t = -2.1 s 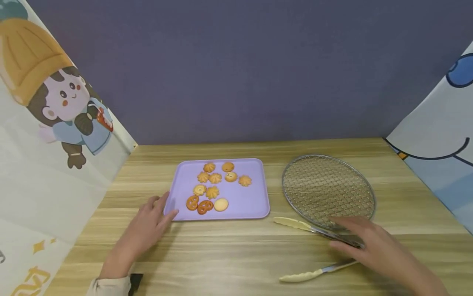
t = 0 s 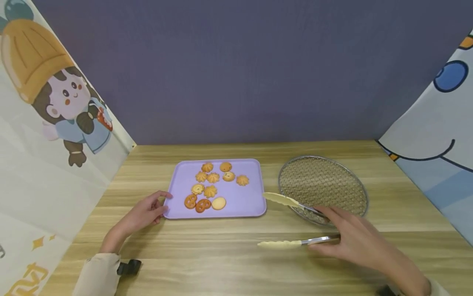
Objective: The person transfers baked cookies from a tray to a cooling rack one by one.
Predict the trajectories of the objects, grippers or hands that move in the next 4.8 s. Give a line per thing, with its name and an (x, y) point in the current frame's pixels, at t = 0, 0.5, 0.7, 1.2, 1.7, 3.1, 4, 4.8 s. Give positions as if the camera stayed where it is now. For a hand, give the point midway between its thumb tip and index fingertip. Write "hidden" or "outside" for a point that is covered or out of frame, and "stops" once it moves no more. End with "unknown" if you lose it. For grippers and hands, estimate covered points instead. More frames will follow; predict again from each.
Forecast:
metal tongs with cream tips: (310, 224) (301, 205) (298, 201) (288, 188) (273, 183) (270, 189) (282, 191) (309, 178)
golden flower-shaped cookie: (242, 180) (242, 180) (242, 180) (242, 180) (242, 180) (241, 180) (250, 182) (278, 166)
right hand: (315, 228) (306, 209) (302, 204) (293, 191) (279, 187) (277, 195) (290, 196) (318, 187)

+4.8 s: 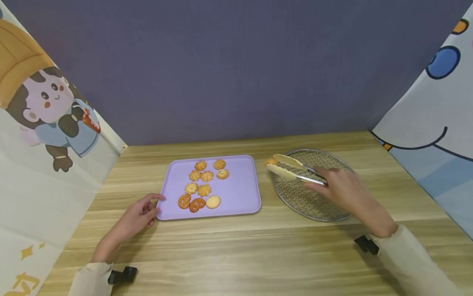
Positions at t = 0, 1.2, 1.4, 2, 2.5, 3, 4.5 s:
metal tongs with cream tips: (304, 173) (320, 171) (320, 171) (320, 170) (309, 174) (298, 182) (264, 187)
golden flower-shaped cookie: (271, 163) (291, 159) stops
right hand: (313, 182) (329, 177) (329, 177) (328, 175) (317, 179) (306, 186) (266, 190)

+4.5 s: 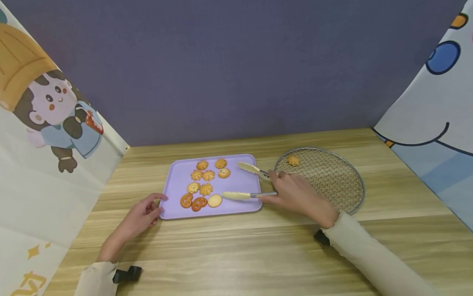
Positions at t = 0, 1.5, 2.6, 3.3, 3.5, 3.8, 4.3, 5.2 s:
metal tongs with cream tips: (265, 185) (248, 178) (251, 182) (261, 188) (264, 188) (273, 190) (293, 190) (314, 181)
round chocolate-chip cookie: (224, 173) (224, 172) (224, 178) (230, 182) (233, 183) (241, 182) (260, 178) (283, 167)
right hand: (267, 188) (253, 182) (257, 187) (267, 191) (270, 192) (279, 193) (301, 194) (322, 186)

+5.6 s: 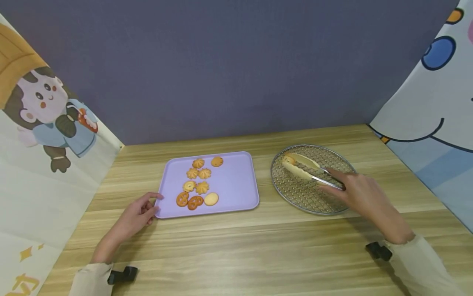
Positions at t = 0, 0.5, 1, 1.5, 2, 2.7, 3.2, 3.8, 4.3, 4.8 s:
metal tongs with cream tips: (319, 174) (327, 172) (332, 172) (335, 172) (334, 172) (325, 173) (310, 183) (280, 186) (259, 185) (247, 191)
round chocolate-chip cookie: (289, 160) (300, 158) (305, 157) (309, 158) stops
right hand: (327, 180) (336, 179) (341, 179) (343, 177) (343, 178) (333, 180) (316, 185) (285, 189) (262, 187) (250, 195)

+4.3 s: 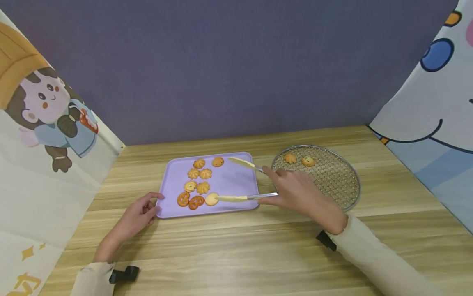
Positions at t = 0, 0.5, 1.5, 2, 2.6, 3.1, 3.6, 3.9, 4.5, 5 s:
metal tongs with cream tips: (260, 184) (248, 191) (243, 192) (245, 188) (261, 192) (291, 188) (305, 183) (312, 180) (327, 174) (338, 171)
pale plain round cookie: (212, 199) (212, 199) (217, 189) (216, 184) (231, 187) (260, 177) (275, 170) (282, 166) (298, 160) (310, 157)
right hand: (263, 187) (250, 194) (248, 196) (250, 192) (267, 195) (299, 193) (314, 189) (320, 186) (336, 180) (349, 177)

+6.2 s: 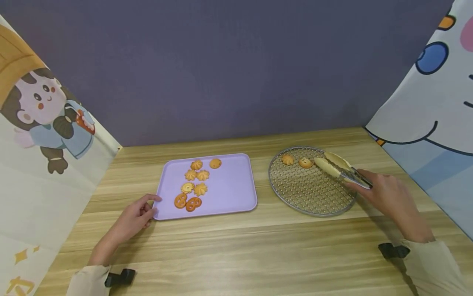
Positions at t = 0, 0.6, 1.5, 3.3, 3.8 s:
metal tongs with cream tips: (347, 174) (345, 173) (311, 187) (232, 190) (229, 193)
right hand: (358, 179) (355, 179) (318, 188) (237, 194) (234, 196)

